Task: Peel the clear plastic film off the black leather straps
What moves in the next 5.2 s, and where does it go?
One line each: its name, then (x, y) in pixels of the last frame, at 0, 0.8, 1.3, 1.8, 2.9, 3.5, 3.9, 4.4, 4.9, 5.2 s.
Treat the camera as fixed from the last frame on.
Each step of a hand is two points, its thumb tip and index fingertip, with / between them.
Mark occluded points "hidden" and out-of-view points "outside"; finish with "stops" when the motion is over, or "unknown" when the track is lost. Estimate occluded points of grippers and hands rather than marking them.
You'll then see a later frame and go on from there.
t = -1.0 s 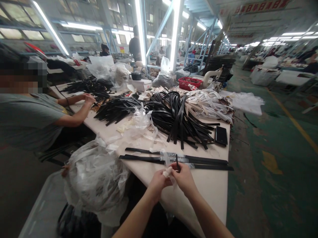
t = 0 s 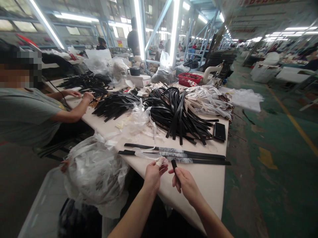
black leather strap: (176, 173) (179, 168) (171, 173) (179, 197) (170, 179) (174, 186) (176, 190) (180, 196) (180, 196) (180, 200)
clear plastic sleeve: (152, 157) (156, 159) (153, 157) (154, 162) (150, 155) (155, 159) (158, 162) (155, 156) (161, 155) (161, 159)
left hand: (164, 158)/(164, 161) (170, 166)/(172, 168) (167, 163)/(167, 168) (165, 164)/(167, 168) (160, 163)/(163, 167) (169, 172)/(172, 176) (173, 178)/(174, 183) (172, 174)/(178, 179) (170, 179)/(179, 185) (170, 177)/(178, 182)
right hand: (176, 167)/(170, 174) (170, 167)/(169, 170) (168, 173)/(164, 182) (170, 173)/(165, 182) (166, 180)/(165, 187) (173, 186)/(171, 198) (175, 192)/(173, 203) (178, 192)/(176, 203) (177, 195)/(176, 205) (178, 197)/(175, 208)

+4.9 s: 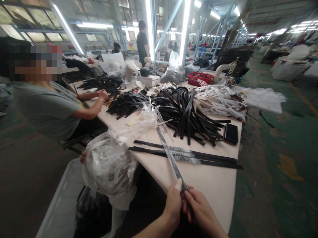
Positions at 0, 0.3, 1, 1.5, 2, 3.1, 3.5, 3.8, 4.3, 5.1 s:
black leather strap: (187, 194) (187, 197) (187, 200) (189, 200) (188, 194) (177, 160) (198, 157) (191, 151) (191, 156) (191, 156)
clear plastic sleeve: (168, 152) (168, 156) (169, 157) (174, 164) (178, 172) (169, 176) (181, 157) (177, 148) (188, 154) (188, 154)
black leather strap: hidden hidden hidden hidden hidden hidden hidden hidden (194, 123) (213, 166)
left hand: (178, 176)/(186, 183) (177, 174)/(185, 180) (179, 179)/(183, 181) (178, 173)/(181, 175) (178, 168)/(181, 170) (184, 152)/(185, 159) (161, 162)/(166, 157) (157, 155)/(164, 147) (169, 158)/(174, 148) (171, 139)/(174, 139)
right hand: (184, 192)/(182, 201) (184, 193)/(182, 204) (186, 198)/(183, 210) (187, 198)/(184, 209) (189, 198)/(186, 210) (203, 116)/(198, 117) (246, 154)/(248, 159) (223, 147)/(225, 148) (196, 136)/(193, 133) (178, 142)/(179, 143)

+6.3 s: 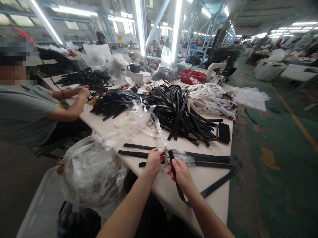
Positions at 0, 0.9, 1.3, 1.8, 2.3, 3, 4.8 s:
black leather strap: (204, 194) (191, 193) (192, 191) (181, 187) (177, 188) (175, 185) (172, 180)
clear plastic sleeve: (161, 136) (165, 143) (163, 144) (152, 141) (154, 143) (153, 146) (158, 155)
left hand: (166, 147)/(166, 149) (169, 157)/(167, 161) (168, 159)/(167, 162) (164, 151)/(167, 157) (164, 154)/(168, 157) (167, 162)/(172, 167) (164, 167)/(170, 169)
right hand: (173, 159)/(169, 164) (170, 164)/(167, 171) (170, 167)/(168, 173) (170, 169)/(168, 177) (170, 175)/(169, 185) (171, 176)/(169, 185) unknown

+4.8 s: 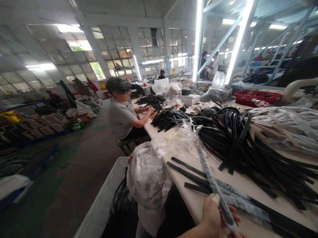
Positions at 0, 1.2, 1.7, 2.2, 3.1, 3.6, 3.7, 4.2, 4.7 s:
black leather strap: (230, 219) (220, 202) (210, 172) (201, 173) (207, 182) (202, 182) (211, 169) (258, 189) (231, 180)
clear plastic sleeve: (211, 178) (208, 167) (200, 150) (192, 149) (204, 162) (205, 176) (211, 170) (233, 188) (222, 176)
left hand: (218, 196)/(226, 203) (208, 171)/(212, 174) (205, 165)/(208, 167) (191, 140)/(196, 142) (200, 152)/(204, 157) (210, 160)/(215, 167) (212, 165)/(216, 172) (209, 188)/(218, 182) (200, 174)/(207, 168)

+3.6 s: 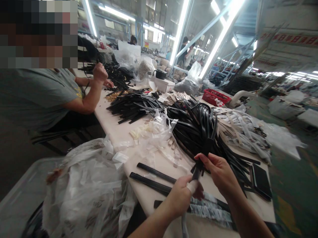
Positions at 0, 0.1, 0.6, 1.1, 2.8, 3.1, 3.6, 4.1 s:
black leather strap: (185, 215) (194, 190) (240, 207) (207, 194) (208, 203) stops
clear plastic sleeve: (188, 202) (194, 190) (214, 209) (198, 189) (201, 200) stops
clear plastic sleeve: hidden hidden hidden hidden (162, 138) (178, 162) (184, 174) (178, 188)
left hand: (199, 183)/(204, 194) (201, 190)/(205, 199) (200, 233)/(209, 218) (179, 196)/(185, 182) (169, 137)/(163, 135) (188, 157)/(181, 154) (199, 169)/(193, 165) (172, 148)/(169, 146)
right hand: (202, 155)/(197, 158) (221, 154)/(214, 155) outside/(314, 202) unknown

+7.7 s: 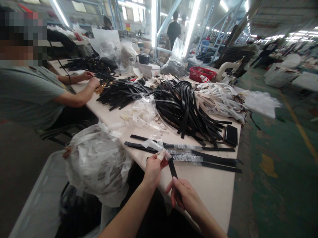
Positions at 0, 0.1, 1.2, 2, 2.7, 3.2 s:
black leather strap: (176, 185) (177, 184) (171, 177) (178, 185) (178, 185) (180, 188)
clear plastic sleeve: (156, 146) (160, 146) hidden (155, 152) (153, 152) (159, 158)
left hand: (165, 151)/(167, 155) (169, 157)/(170, 161) unknown
right hand: (173, 176)/(167, 192) (172, 175)/(167, 191) (171, 177)/(169, 184) (177, 185)/(175, 193) (178, 186)/(178, 197) (180, 185)/(181, 195)

